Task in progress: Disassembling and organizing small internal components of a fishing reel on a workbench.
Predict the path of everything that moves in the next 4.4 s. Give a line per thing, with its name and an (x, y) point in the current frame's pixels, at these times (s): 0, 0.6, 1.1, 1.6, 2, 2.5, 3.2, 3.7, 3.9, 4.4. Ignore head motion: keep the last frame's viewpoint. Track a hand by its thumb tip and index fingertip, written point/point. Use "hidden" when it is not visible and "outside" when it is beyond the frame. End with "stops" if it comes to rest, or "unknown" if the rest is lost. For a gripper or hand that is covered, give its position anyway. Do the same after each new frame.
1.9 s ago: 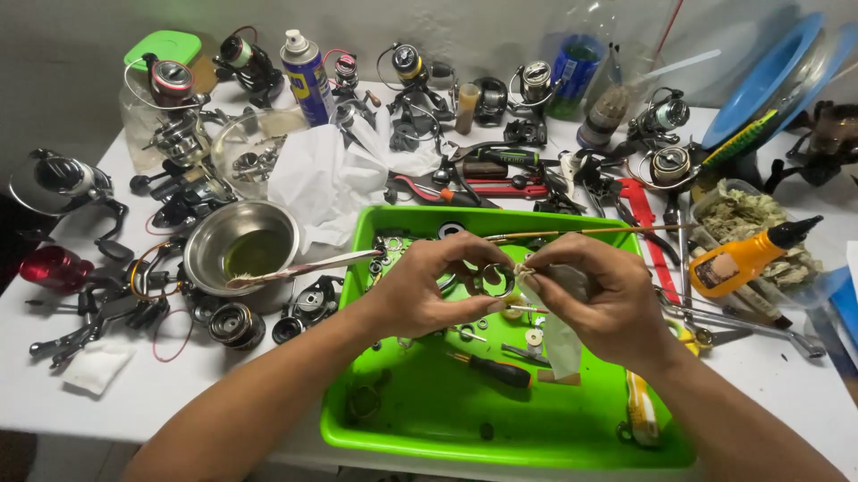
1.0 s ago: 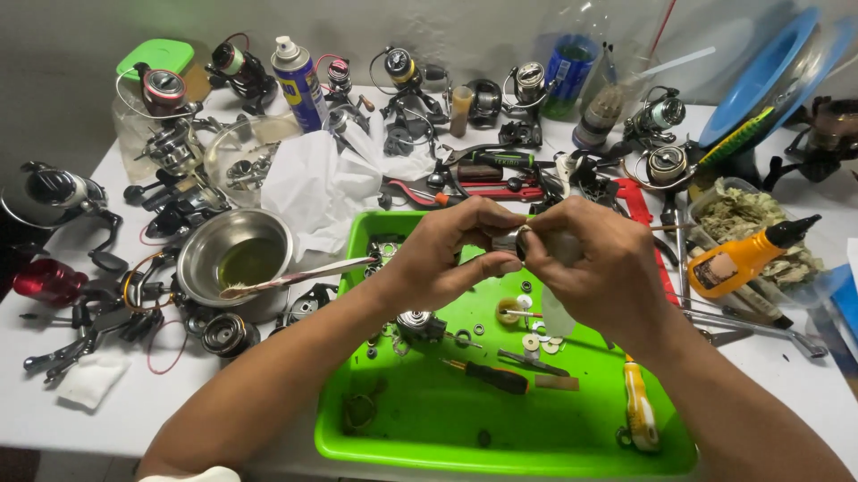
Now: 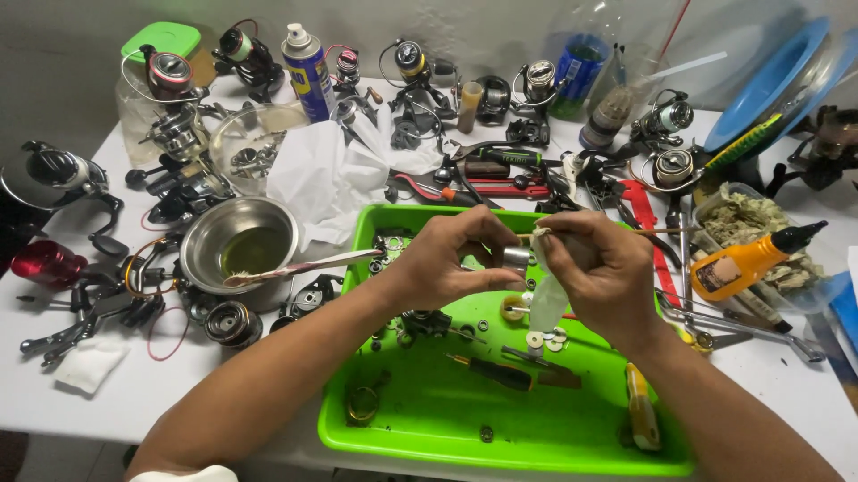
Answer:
stained white tissue: (548, 288) (540, 305) (540, 278) (532, 291) (528, 298) (532, 293) (521, 296) (535, 300) (537, 261) (535, 274)
left hand: (517, 287)/(514, 243) (515, 283)/(517, 203) (512, 286)/(518, 204) (518, 299)/(521, 191) (521, 293)/(517, 177) (518, 289)/(516, 179) (519, 283)/(511, 173) (523, 288)/(510, 165) (517, 275)/(515, 174) (518, 277)/(518, 181)
right hand: (545, 236)/(541, 225) (533, 248)/(519, 242) (525, 268)/(500, 257) (528, 260)/(506, 251) (526, 252)/(514, 244) (526, 252)/(519, 246) (524, 252)/(515, 242) (529, 248)/(518, 242) (530, 258)/(505, 253) (532, 253)/(511, 246)

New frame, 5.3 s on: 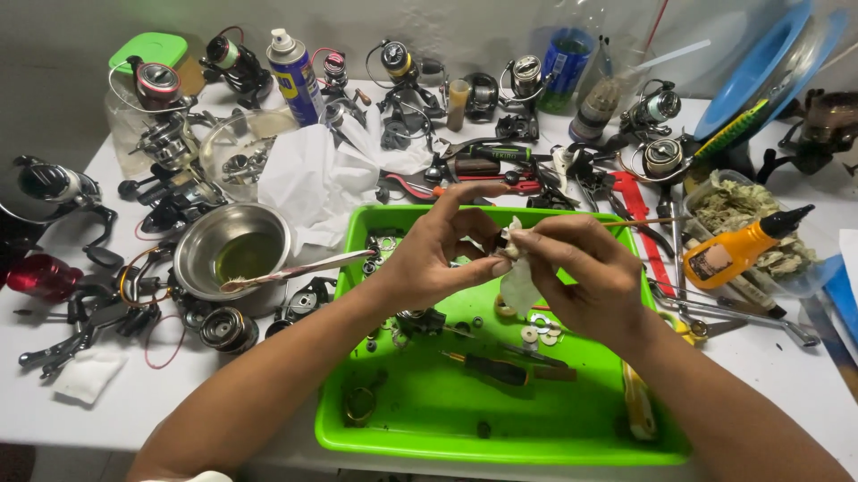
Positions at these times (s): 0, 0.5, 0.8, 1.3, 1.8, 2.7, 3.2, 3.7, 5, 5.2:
stained white tissue: (519, 277) (517, 280) (525, 292) (526, 295) (527, 289) (523, 299) (526, 297) (531, 236) (523, 287) (522, 281)
right hand: (533, 243)/(517, 234) (523, 243)/(505, 237) (525, 243)/(510, 238) (519, 248)/(510, 240) (522, 246)/(509, 241) (518, 247)/(505, 240) (527, 243)/(511, 239) (537, 251)/(520, 255) (525, 242)/(511, 231) (524, 248)/(510, 235)

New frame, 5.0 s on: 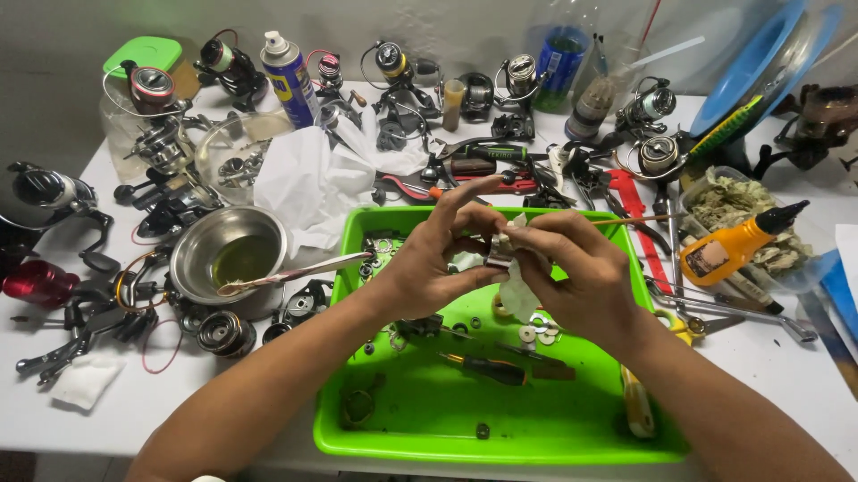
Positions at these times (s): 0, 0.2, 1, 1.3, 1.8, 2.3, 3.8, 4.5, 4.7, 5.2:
silver cylindrical bearing sleeve: (500, 250) (503, 256) (501, 269) (506, 270) (499, 254) (503, 260) (504, 259) (504, 253) (502, 246) (491, 233)
stained white tissue: (519, 287) (516, 281) (519, 246) (529, 303) (518, 274) (527, 295) (523, 294) (521, 298) (524, 297) (589, 394)
left hand: (506, 276)/(496, 174) (507, 279)/(494, 171) (507, 291)/(507, 187) (510, 291)/(511, 189) (505, 271)/(501, 181) (510, 286)/(499, 177) (510, 284)/(505, 181) (507, 275)/(503, 185) (507, 268)/(499, 179) (490, 238)/(509, 222)
right hand: (521, 242)/(506, 231) (520, 248)/(505, 235) (519, 258)/(492, 262) (509, 257)/(502, 253) (517, 249)/(495, 241) (515, 249)/(502, 244) (509, 250)/(499, 238) (518, 243)/(513, 235) (520, 241)/(512, 227) (544, 356)/(552, 334)

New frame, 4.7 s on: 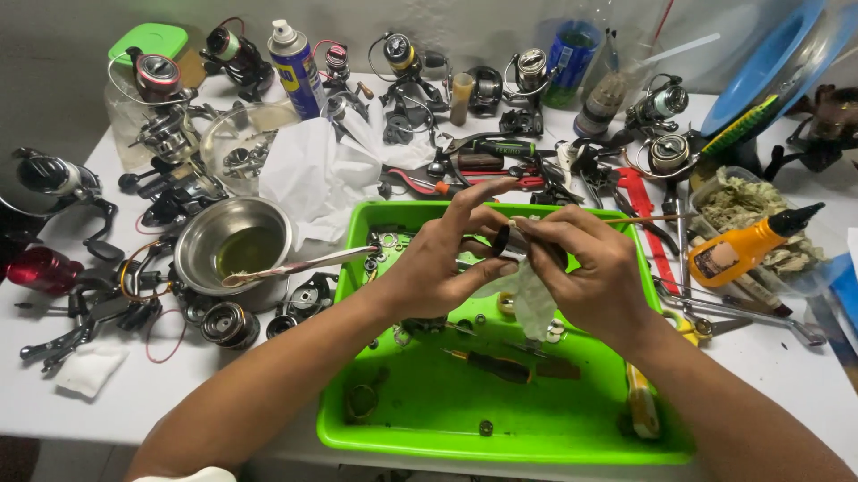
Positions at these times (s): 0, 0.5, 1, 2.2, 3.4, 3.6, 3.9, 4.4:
silver cylindrical bearing sleeve: (509, 242) (498, 229) (521, 255) (560, 228) (555, 251) (538, 268) (533, 272) (532, 274)
stained white tissue: (532, 295) (593, 392) stops
black reel body with shaft: (424, 324) (424, 324) (424, 324) (435, 276) (510, 257) (514, 266) stops
left hand: (514, 265)/(508, 174) (497, 234)/(516, 218) (498, 234)/(508, 212) (429, 321)/(448, 266) (511, 293)/(525, 247) (510, 305)/(527, 250) (508, 307)/(528, 249) (511, 309)/(530, 258)
right hand: (527, 237)/(520, 223) (549, 354)/(557, 332) (521, 280)/(519, 235) (576, 260)/(562, 206) (571, 272)/(555, 232) (551, 288)/(528, 248) (542, 299)/(522, 249) (547, 295)/(523, 253)

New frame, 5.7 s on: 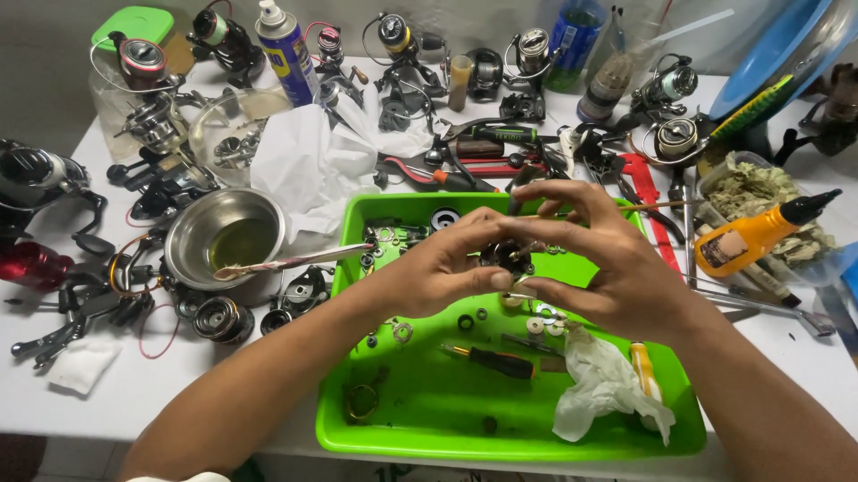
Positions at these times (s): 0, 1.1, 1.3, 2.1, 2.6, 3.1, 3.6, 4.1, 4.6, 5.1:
silver cylindrical bearing sleeve: (511, 258) (465, 193) (468, 197) (471, 208) (473, 216) (466, 238) (456, 220) (464, 218) (473, 242) (472, 247)
black reel body with shaft: (505, 254) (462, 209) (463, 215) (468, 219) (470, 228) (469, 248) (459, 231) (464, 226) (473, 242) (470, 246)
flat notched metal washer: (558, 316) (558, 316) (559, 313) (562, 303) (564, 297) (504, 266) (500, 247) (518, 234) (532, 244) (531, 251)
left hand: (507, 277)/(538, 235) (462, 202)/(485, 176) (466, 207)/(488, 180) (474, 220)/(494, 185) (470, 224)/(492, 211) (499, 274)/(507, 262) (497, 242)/(497, 236) (466, 215)/(493, 171) (455, 236)/(500, 228) (450, 252)/(504, 230)
right hand: (525, 287)/(504, 221) (564, 346)/(569, 328) (557, 336)/(577, 340) (552, 334)/(570, 332) (585, 305)/(575, 293) (528, 261)/(520, 249) (518, 261)/(506, 251) (535, 244)/(530, 244) (545, 249)/(541, 245) (524, 295)/(526, 302)

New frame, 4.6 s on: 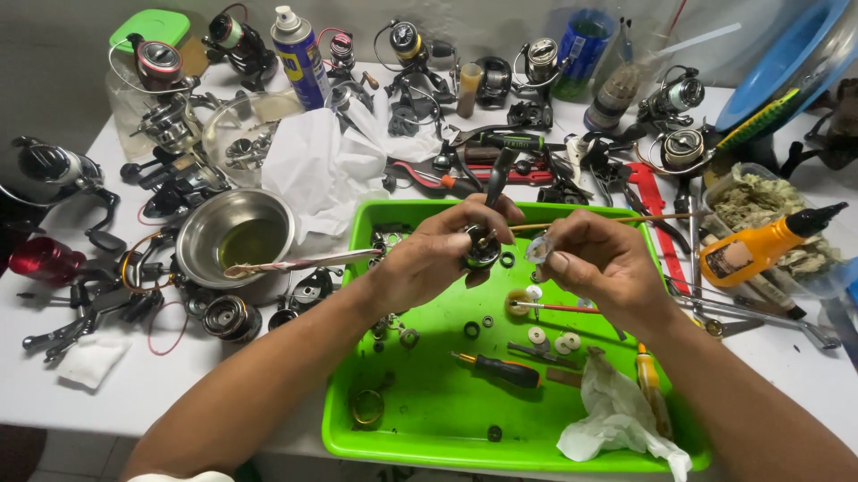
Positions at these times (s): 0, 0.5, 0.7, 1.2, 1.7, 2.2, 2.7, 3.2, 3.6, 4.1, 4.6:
silver cylindrical bearing sleeve: (480, 246) (479, 251) (477, 253) (485, 279) (486, 277) (486, 275) (487, 273) (491, 266) (492, 269) hidden hidden
black reel body with shaft: (480, 246) (477, 250) (475, 251) (485, 273) (491, 274) (488, 274) (485, 267) (489, 261) (489, 263) stops
flat notched metal washer: (539, 249) (539, 256) (539, 259) (538, 267) (522, 267) (522, 266) (532, 265) (527, 282) (550, 282) (503, 278) (497, 280)
left hand: (463, 240)/(507, 233) (458, 256)/(510, 235) (461, 252)/(501, 247) (477, 251)/(516, 276) (504, 265)/(513, 281) (504, 263)/(515, 276) (489, 249)/(513, 271) (487, 260)/(514, 263) (481, 260)/(514, 267) (483, 277)/(514, 265) (488, 281)/(520, 275)
right hand: (551, 255)/(546, 251) (529, 299)/(532, 306) (538, 301)/(531, 307) (554, 275)/(548, 274) (532, 280)/(532, 281) (518, 281)/(516, 238) (527, 278)/(539, 245) (524, 298)/(535, 262) (552, 296)/(560, 261) (508, 294)/(508, 257) (504, 308)/(512, 253)

